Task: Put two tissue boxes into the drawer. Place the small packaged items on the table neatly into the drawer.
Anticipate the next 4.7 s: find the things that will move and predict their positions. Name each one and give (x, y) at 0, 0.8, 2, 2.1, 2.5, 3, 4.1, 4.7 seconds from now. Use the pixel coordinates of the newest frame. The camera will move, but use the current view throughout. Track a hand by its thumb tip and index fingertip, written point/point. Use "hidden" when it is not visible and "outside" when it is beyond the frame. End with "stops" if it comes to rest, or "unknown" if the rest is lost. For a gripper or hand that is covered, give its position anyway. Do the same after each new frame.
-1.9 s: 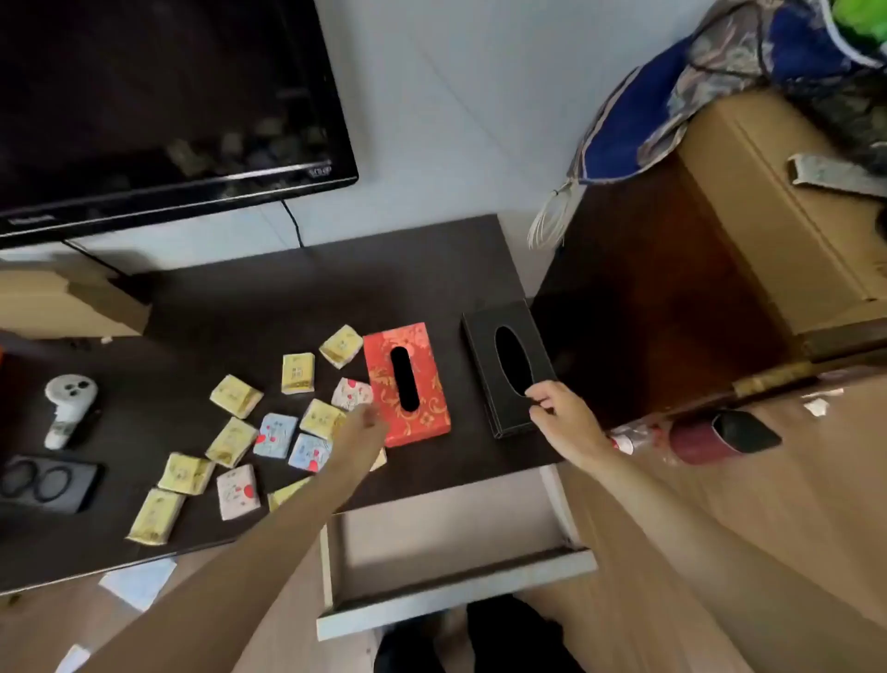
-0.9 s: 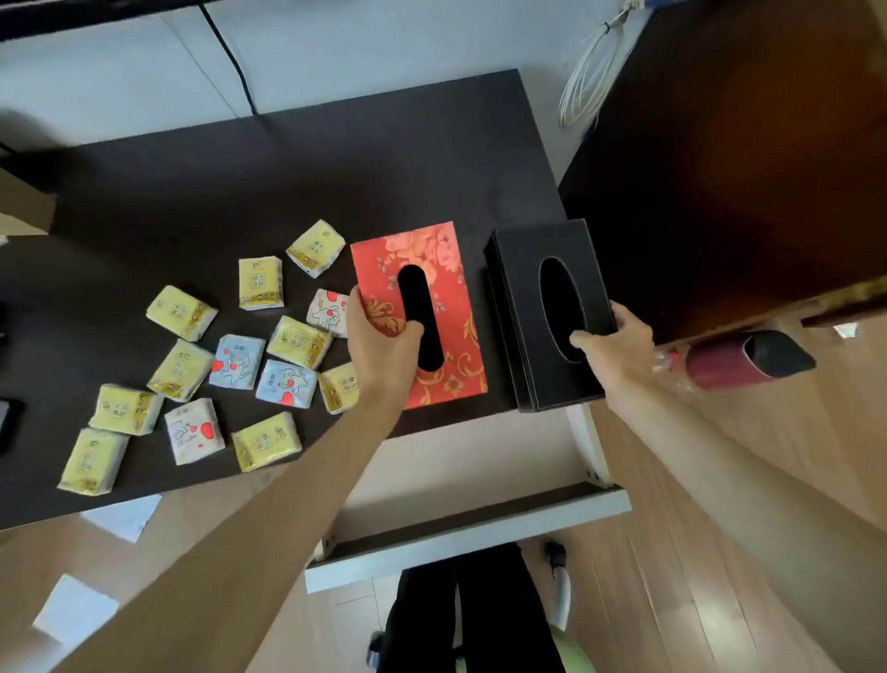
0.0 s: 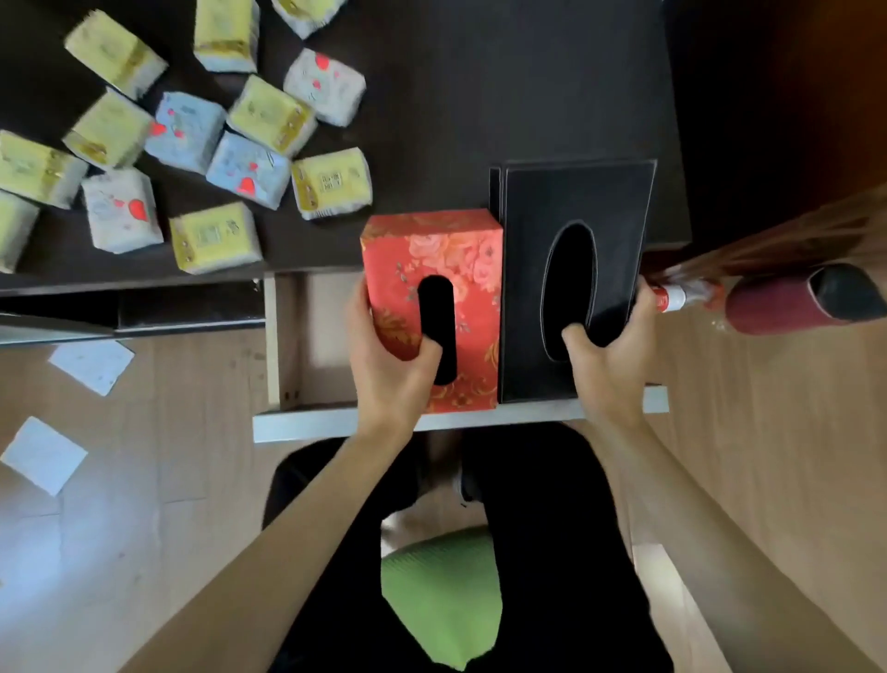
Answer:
red floral tissue box: (435, 316) (436, 451) (430, 443) (429, 438) (430, 442) (482, 428) (474, 438) (474, 438)
black leather tissue box: (571, 284) (553, 391) (549, 405) (552, 404) (573, 407) (579, 404) (580, 389) (580, 389)
yellow tissue pack: (216, 237) (216, 237) (216, 237) (216, 237) (216, 237) (216, 237) (216, 237) (237, 239)
left hand: (436, 321)/(381, 272) (424, 435)/(389, 418) (446, 395)/(464, 331) (438, 386)/(462, 332) (446, 376)/(465, 333) (480, 357)/(487, 311) (251, 294)/(260, 259) (245, 260)/(209, 234)
right hand: (569, 326)/(613, 276) (554, 412)/(614, 367) (544, 354)/(545, 287) (550, 352)/(548, 287) (575, 349)/(573, 292) (577, 349)/(579, 298) (399, 269)/(386, 240) (263, 105)/(263, 103)

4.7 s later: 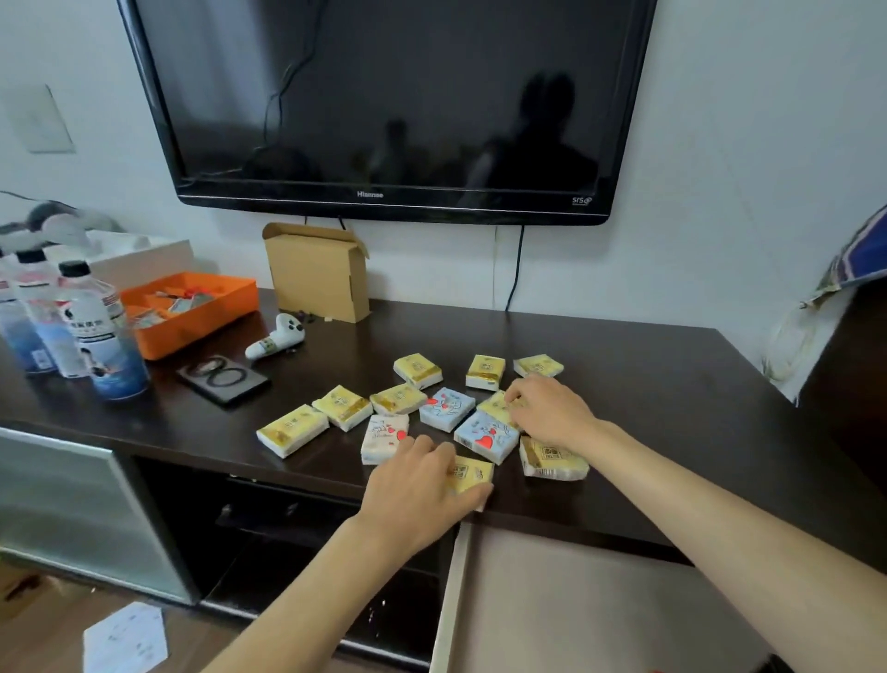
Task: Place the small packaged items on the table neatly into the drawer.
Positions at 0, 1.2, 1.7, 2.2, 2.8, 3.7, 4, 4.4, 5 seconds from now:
yellow tissue pack: (467, 479) (602, 485) (657, 499) (653, 507) (608, 556) (528, 671) (530, 669) (532, 661) (532, 661)
yellow tissue pack: (500, 409) (723, 515) (747, 529) (757, 526) (737, 582) outside stops
left hand: (489, 483)/(452, 466) (646, 496)/(604, 466) (679, 506)/(637, 488) (683, 498)/(672, 438) (647, 614)/(633, 506) outside/(534, 621) outside/(536, 619) (538, 662)/(542, 590) (405, 456)/(394, 434)
right hand: (514, 402)/(508, 404) (712, 488)/(714, 478) (743, 552)/(737, 494) (756, 562)/(747, 479) (732, 634)/(710, 532) outside/(583, 641) outside/(573, 634) (565, 640)/(562, 588) (500, 442)/(506, 418)

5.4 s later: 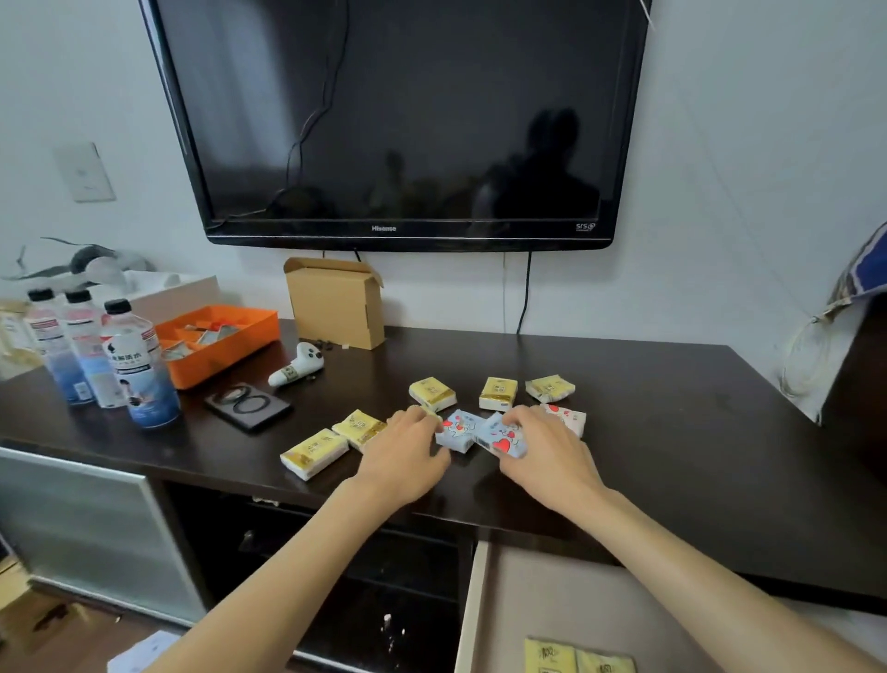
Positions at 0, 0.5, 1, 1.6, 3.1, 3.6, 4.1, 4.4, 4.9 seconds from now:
blue cartoon tissue pack: (459, 430) (478, 462) (487, 495) outside outside outside stops
blue cartoon tissue pack: (502, 436) (647, 479) (657, 516) outside outside outside stops
yellow tissue pack: (414, 424) (414, 424) (414, 424) (414, 424) (414, 424) (414, 424) (424, 418) (435, 420) (483, 412)
yellow tissue pack: (499, 393) (499, 393) (499, 393) (499, 393) (499, 393) (499, 393) (499, 393) (490, 391) (544, 389)
left hand: (447, 444)/(441, 426) (501, 495)/(493, 462) (493, 518)/(495, 488) outside outside (535, 619)/(528, 584) (434, 421)/(418, 412) (428, 433)/(428, 407) (491, 437)/(484, 381)
right hand: (499, 455)/(503, 413) (629, 494)/(648, 449) (658, 548)/(647, 494) outside outside (577, 580)/(572, 566) (499, 410)/(497, 393) (484, 408)/(490, 363) (537, 416)/(541, 348)

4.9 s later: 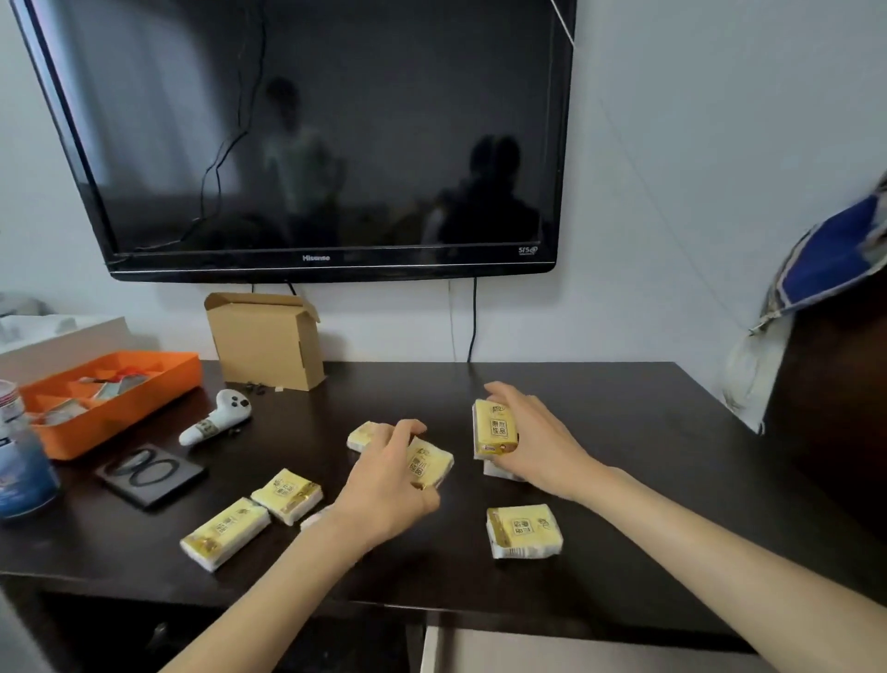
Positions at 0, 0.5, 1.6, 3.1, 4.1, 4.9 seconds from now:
yellow tissue pack: (427, 463) (649, 578) outside outside outside outside
yellow tissue pack: (495, 429) (717, 591) outside outside outside outside
white cartoon tissue pack: (316, 520) (316, 520) (316, 520) (316, 520) (316, 520) (389, 540)
left hand: (437, 494)/(427, 427) (667, 602)/(645, 533) outside outside outside (388, 568)/(387, 543)
right hand: (489, 461)/(488, 384) (699, 621)/(700, 566) outside outside outside (513, 470)/(519, 431)

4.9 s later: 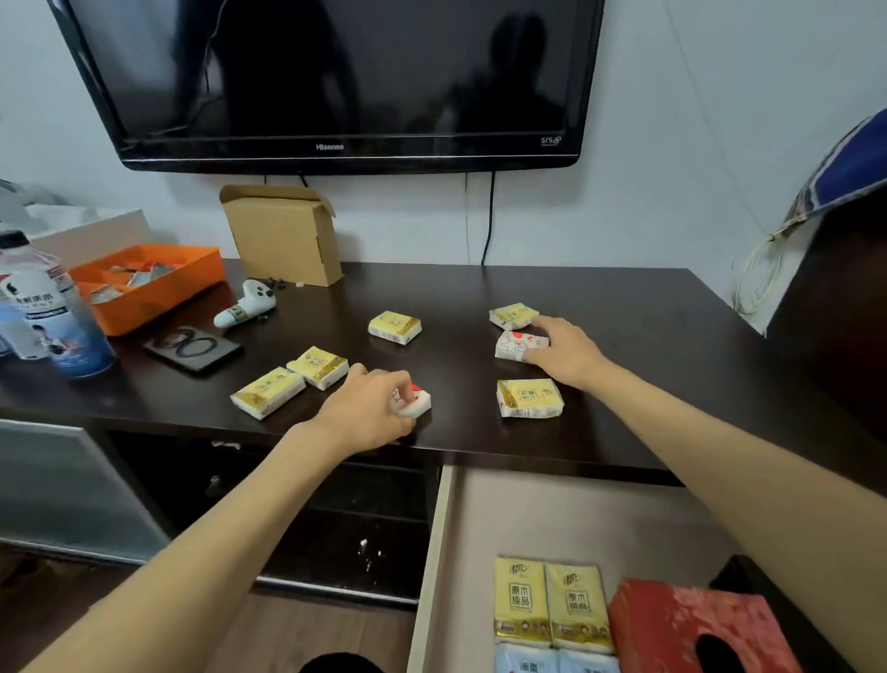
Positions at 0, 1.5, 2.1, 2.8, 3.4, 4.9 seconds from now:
white cartoon tissue pack: (410, 402) (650, 436) (660, 444) (636, 469) (521, 598) (522, 588)
white cartoon tissue pack: (521, 346) (731, 424) (737, 436) (710, 440) (574, 588) (580, 594)
left hand: (410, 422)/(409, 402) (656, 471)/(614, 437) (627, 452)/(646, 428) (676, 514)/(623, 430) (532, 633)/(533, 550) (428, 347)/(409, 334)
right hand: (523, 353)/(530, 321) (727, 443)/(722, 389) (746, 472)/(720, 402) (711, 481)/(700, 410) (575, 627)/(554, 542) (545, 404)/(539, 385)

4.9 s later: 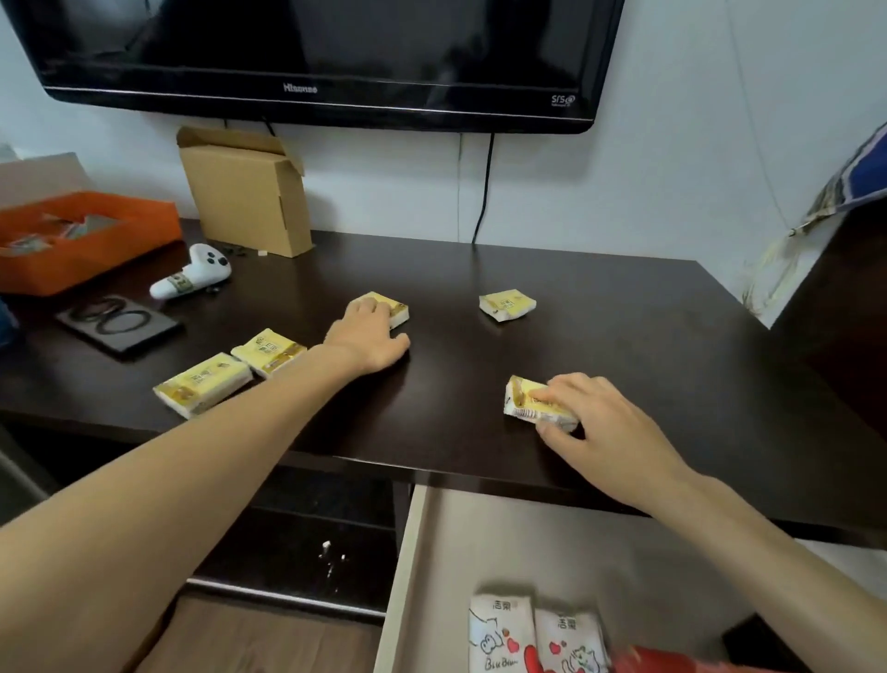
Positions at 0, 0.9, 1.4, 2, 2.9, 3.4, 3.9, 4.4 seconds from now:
yellow tissue pack: (383, 309) (487, 435) (486, 434) outside outside outside outside outside
yellow tissue pack: (539, 402) (586, 433) (573, 442) outside outside outside outside outside
left hand: (406, 336)/(385, 318) (501, 470)/(482, 437) (494, 473)/(498, 389) outside/(541, 640) outside outside outside (206, 416)/(210, 387)
right hand: (541, 414)/(535, 390) (561, 463)/(601, 435) (570, 438)/(607, 384) outside/(579, 667) outside outside outside (335, 417)/(324, 408)

